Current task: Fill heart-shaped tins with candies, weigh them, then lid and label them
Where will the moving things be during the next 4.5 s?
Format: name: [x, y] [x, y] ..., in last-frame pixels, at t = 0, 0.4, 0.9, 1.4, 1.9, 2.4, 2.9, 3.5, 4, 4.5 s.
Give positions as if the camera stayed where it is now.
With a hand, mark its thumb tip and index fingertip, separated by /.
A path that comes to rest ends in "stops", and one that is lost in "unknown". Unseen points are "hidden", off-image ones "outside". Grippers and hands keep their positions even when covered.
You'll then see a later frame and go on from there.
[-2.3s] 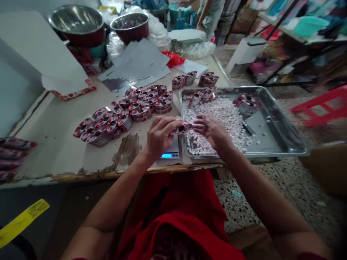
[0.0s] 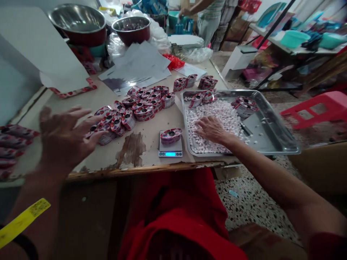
red and white candy pouch: [171, 136] [171, 136] [175, 131] [191, 118] [172, 123] [170, 136] stops
left hand: [106, 130]/[102, 117] [151, 135]/[149, 123] [175, 134]/[175, 126] [190, 125]/[196, 121] [177, 127]/[171, 118] [145, 135]/[140, 129] [132, 129]/[129, 122] [156, 140]/[149, 125] [158, 138]/[151, 125] [160, 142]/[156, 126]
right hand: [195, 131]/[196, 124] [207, 124]/[212, 124] [198, 121]/[200, 119] unknown

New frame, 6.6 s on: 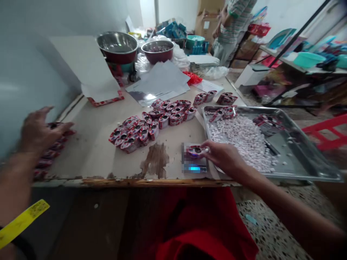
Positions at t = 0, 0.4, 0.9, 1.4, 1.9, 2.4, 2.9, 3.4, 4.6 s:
red and white candy pouch: [196, 151] [195, 151] [195, 151] [195, 151] [195, 151] [195, 151] [216, 141] [220, 132] [197, 151]
left hand: [77, 120]/[65, 107] [122, 125]/[118, 123] [139, 105]/[137, 103] [149, 106]/[147, 106] [230, 118]/[236, 116] [171, 141]/[170, 134] [212, 143]/[218, 140] [216, 130]/[222, 127] [166, 144]/[161, 136]
right hand: [203, 149]/[204, 150] [227, 144]/[226, 149] [221, 137]/[223, 142] [234, 143]/[234, 145] [235, 139]/[231, 137] [224, 150]/[224, 147] [229, 132]/[226, 132] [224, 131]/[225, 127] [213, 140]/[211, 137]

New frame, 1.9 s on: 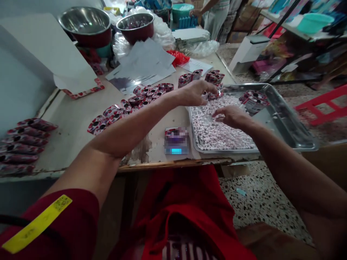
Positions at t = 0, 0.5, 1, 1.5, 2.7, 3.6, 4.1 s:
red and white candy pouch: [176, 134] [176, 134] [194, 124] [200, 114] [173, 135] [174, 135] [186, 121]
left hand: [205, 98]/[212, 95] [146, 127]/[146, 121] [190, 126]/[195, 122] [195, 113]/[201, 109] [137, 130]/[131, 123] [175, 142]/[171, 129] [182, 123]/[187, 119]
right hand: [217, 120]/[214, 119] [207, 133]/[207, 129] [208, 113]/[205, 114] [205, 113]/[206, 109] [187, 122]/[186, 120] [190, 118]/[189, 116] [197, 115]/[193, 118]

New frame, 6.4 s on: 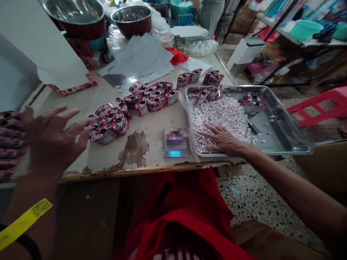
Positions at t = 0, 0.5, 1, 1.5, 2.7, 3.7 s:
red and white candy pouch: [176, 136] [176, 136] [180, 132] [207, 118] [40, 108] [40, 108]
left hand: [97, 132]/[91, 122] [148, 139]/[145, 127] [181, 135]/[181, 127] [205, 121]/[209, 120] [143, 131]/[137, 123] [169, 141]/[164, 124]
right hand: [204, 147]/[198, 133] [206, 127]/[210, 130] [211, 121]/[212, 122] [205, 114]/[206, 115] [194, 118]/[195, 115] [191, 113]/[191, 109]

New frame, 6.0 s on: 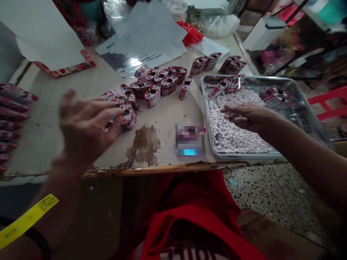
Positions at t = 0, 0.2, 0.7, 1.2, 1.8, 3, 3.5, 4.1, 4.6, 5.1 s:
red and white candy pouch: [191, 133] [191, 133] [206, 125] [211, 123] [202, 117] [17, 163] outside [5, 171] [12, 176] [12, 176]
red and white candy pouch: hidden hidden hidden hidden hidden hidden [122, 118] [192, 138] [198, 138] [197, 133]
left hand: [138, 124]/[135, 118] [171, 134]/[167, 115] [198, 128]/[207, 120] [203, 123]/[209, 116] [195, 119]/[200, 111] [32, 165]/[20, 151] outside [62, 158]/[60, 140] [153, 149]/[150, 134] [199, 140]/[194, 129]
right hand: [223, 109]/[222, 112] [217, 112]/[219, 113] [226, 114]/[221, 111] [217, 121]/[219, 118] [210, 123]/[208, 115] unknown

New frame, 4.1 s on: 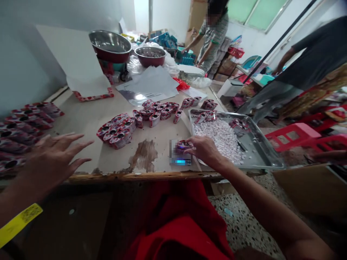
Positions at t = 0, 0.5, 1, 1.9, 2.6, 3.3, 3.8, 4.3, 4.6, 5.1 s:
red and white candy pouch: [37, 163] [52, 163] stops
red and white candy pouch: [183, 147] [187, 147] [187, 144] [215, 135] [205, 129] [182, 146] stops
left hand: [87, 155]/[94, 140] [155, 152]/[155, 140] [189, 150]/[185, 143] [209, 132]/[215, 131] [202, 131]/[203, 126] [173, 144]/[167, 134] [155, 135]/[150, 128] [154, 134]/[147, 126] [155, 137]/[151, 127] [161, 140]/[157, 130]
right hand: [190, 147]/[191, 146] [211, 144]/[212, 142] [209, 133]/[207, 135] [216, 135]/[218, 133] [208, 135]/[210, 131] [209, 138]/[208, 134] [205, 136]/[205, 132] [192, 134]/[191, 134] [183, 145]/[182, 143] [213, 133]/[216, 130]

